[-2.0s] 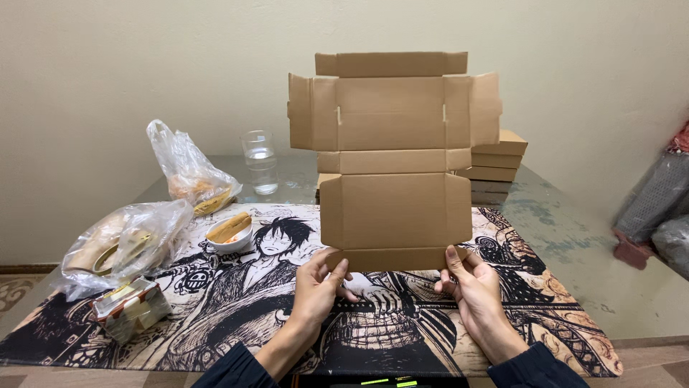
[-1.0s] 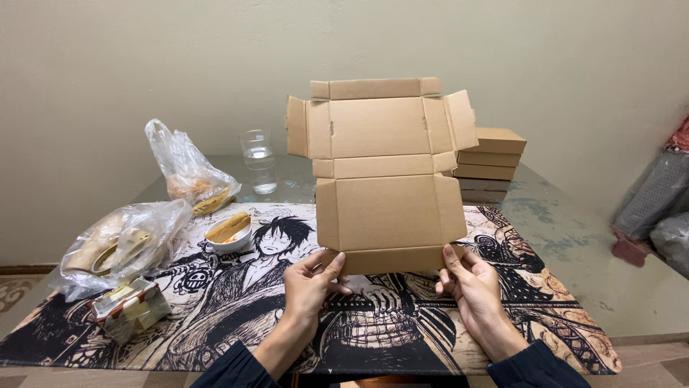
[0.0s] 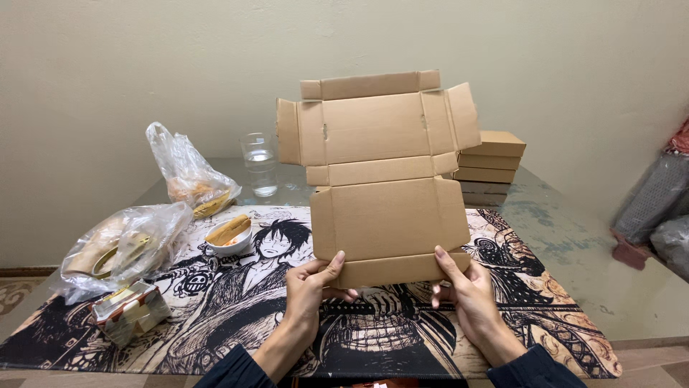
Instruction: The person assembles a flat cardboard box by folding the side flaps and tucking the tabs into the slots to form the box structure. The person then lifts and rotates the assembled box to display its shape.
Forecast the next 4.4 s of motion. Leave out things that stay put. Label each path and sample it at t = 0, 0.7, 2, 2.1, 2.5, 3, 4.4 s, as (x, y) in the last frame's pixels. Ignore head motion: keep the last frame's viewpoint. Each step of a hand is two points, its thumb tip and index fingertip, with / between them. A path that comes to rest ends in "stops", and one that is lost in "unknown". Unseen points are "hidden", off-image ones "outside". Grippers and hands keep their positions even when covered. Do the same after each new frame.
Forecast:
flat brown cardboard box blank: (380, 170) (388, 178) (388, 181) (388, 181) (393, 178) (394, 181) (382, 193)
left hand: (344, 261)/(348, 274) (342, 262)/(349, 265) (352, 268)/(357, 279) stops
right hand: (438, 259)/(439, 259) (433, 263)/(437, 260) (439, 258)/(444, 259) (438, 259)/(443, 256) (438, 260)/(440, 256) (434, 265)/(434, 262) (425, 276)/(429, 284)

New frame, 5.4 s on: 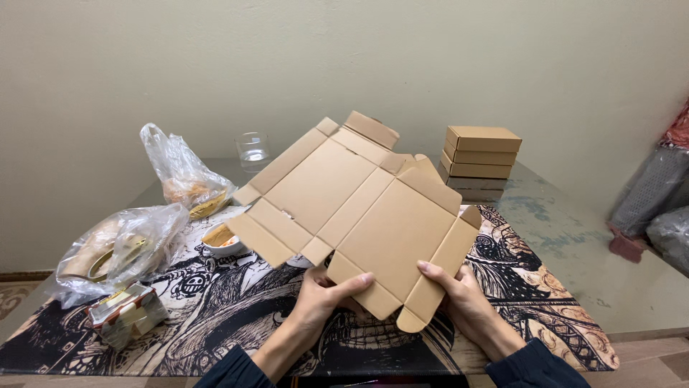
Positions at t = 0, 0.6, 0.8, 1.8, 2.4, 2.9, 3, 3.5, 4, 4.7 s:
flat brown cardboard box blank: (356, 207) (349, 203) (340, 211) (393, 208) (404, 211) (405, 207) (407, 206) (409, 216) (410, 218) (382, 188)
left hand: (371, 283)/(371, 279) (368, 279)/(362, 277) (374, 283)/(366, 292) (335, 267)/(354, 266) (347, 268)/(348, 261) (356, 271)/(355, 267) (355, 270)/(355, 267) (371, 287)/(359, 265) (372, 288)/(359, 261) (356, 265)/(349, 255)
right hand: (423, 272)/(420, 258) (413, 278)/(406, 267) (414, 274)/(406, 273) (480, 248)/(477, 252) (487, 245)/(480, 251) (438, 255)/(439, 265) (437, 256)/(439, 263) (420, 271)/(417, 264) (414, 275)/(416, 269) (411, 282)/(399, 280)

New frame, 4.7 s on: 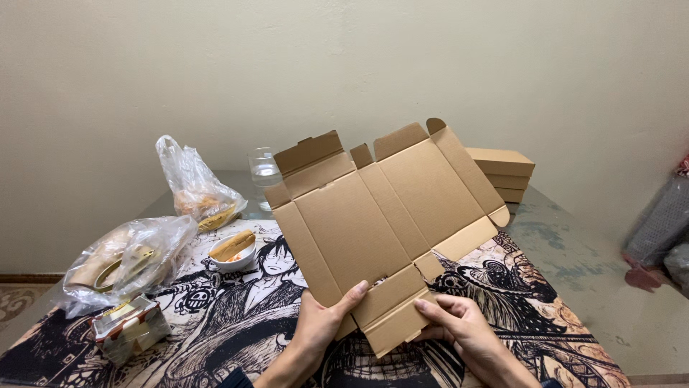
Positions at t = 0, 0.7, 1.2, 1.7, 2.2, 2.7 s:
flat brown cardboard box blank: (394, 210) (382, 203) (388, 207) (397, 217) stops
left hand: (365, 290)/(358, 278) (381, 310)/(375, 291) (340, 276)/(328, 268) (336, 270)/(335, 267) (327, 263)/(331, 265) (327, 266)/(329, 271)
right hand: (420, 308)/(408, 305) (426, 300)/(418, 292) (454, 283)/(450, 277) (473, 278)/(470, 270) (473, 278)/(472, 268) (474, 279)/(477, 268)

